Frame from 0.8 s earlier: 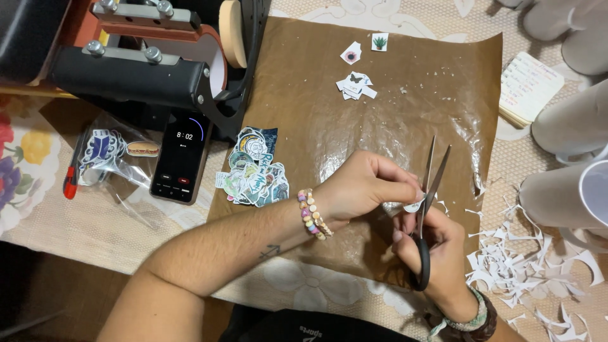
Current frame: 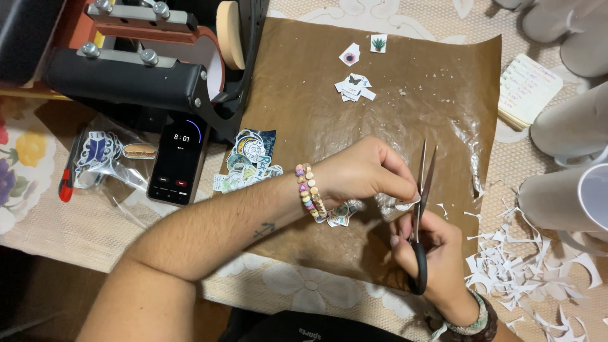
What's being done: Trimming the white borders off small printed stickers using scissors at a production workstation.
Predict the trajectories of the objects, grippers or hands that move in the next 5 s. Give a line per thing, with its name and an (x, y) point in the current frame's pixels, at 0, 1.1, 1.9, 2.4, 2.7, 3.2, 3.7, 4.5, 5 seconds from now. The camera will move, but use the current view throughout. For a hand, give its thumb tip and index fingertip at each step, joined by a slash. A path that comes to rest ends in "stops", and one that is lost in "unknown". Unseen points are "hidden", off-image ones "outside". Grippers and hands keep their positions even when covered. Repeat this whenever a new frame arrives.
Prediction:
black-handled scissors: (419, 213) (424, 207) (488, 186) (581, 210) (536, 192) (461, 190) (472, 187) (491, 149) (494, 160)
small pale green sticker: (405, 205) (370, 219) (346, 205) hidden hidden hidden hidden hidden hidden
white paper border offcut: hidden (387, 201) (448, 206) hidden hidden hidden hidden hidden hidden
pink flower sticker: (350, 55) (350, 55) (350, 55) (350, 55) (350, 55) (358, 56) (406, 109) (421, 146) (418, 150)
left hand: (411, 196)/(414, 197) (377, 213)/(386, 210) (346, 205)/(342, 205) (354, 171)/(347, 179) (357, 81)/(360, 88) (357, 70)/(348, 55) (398, 107)/(403, 96) (408, 154)/(407, 139) (421, 157)/(415, 161)
right hand: (393, 237)/(407, 244) (386, 216)/(401, 211) (463, 212)/(467, 207) (555, 239)/(565, 223) (498, 213)/(514, 220) (435, 207)/(448, 199) (426, 204)/(442, 194) (431, 164)/(463, 170) (435, 174)/(464, 181)

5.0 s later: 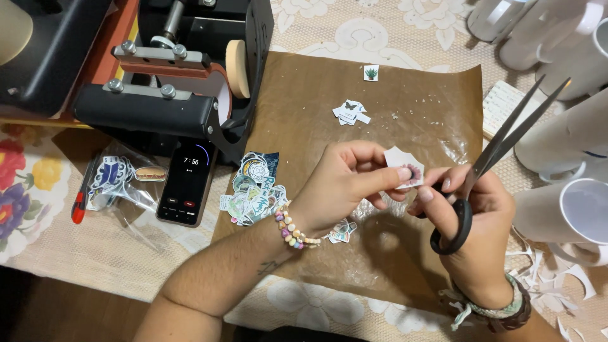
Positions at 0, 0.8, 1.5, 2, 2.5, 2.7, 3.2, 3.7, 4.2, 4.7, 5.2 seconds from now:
black-handled scissors: (473, 177) (425, 230) stops
pink flower sticker: (406, 169) (413, 199) (414, 204) (412, 203) (413, 205) (413, 205) (413, 200) (413, 199) (414, 197) (415, 194) (414, 202)
left hand: (409, 175)/(404, 178) (426, 204)/(415, 220) (426, 209)/(424, 218) (422, 211)/(430, 208) (424, 213)/(422, 218) (424, 213)/(429, 213) (425, 211)/(430, 211) (424, 210)/(420, 213) (424, 207)/(420, 211) (424, 203)/(415, 213) (426, 211)/(418, 224)
right hand: (423, 190)/(449, 195) (389, 247)/(409, 253) (388, 244)/(408, 254) stops

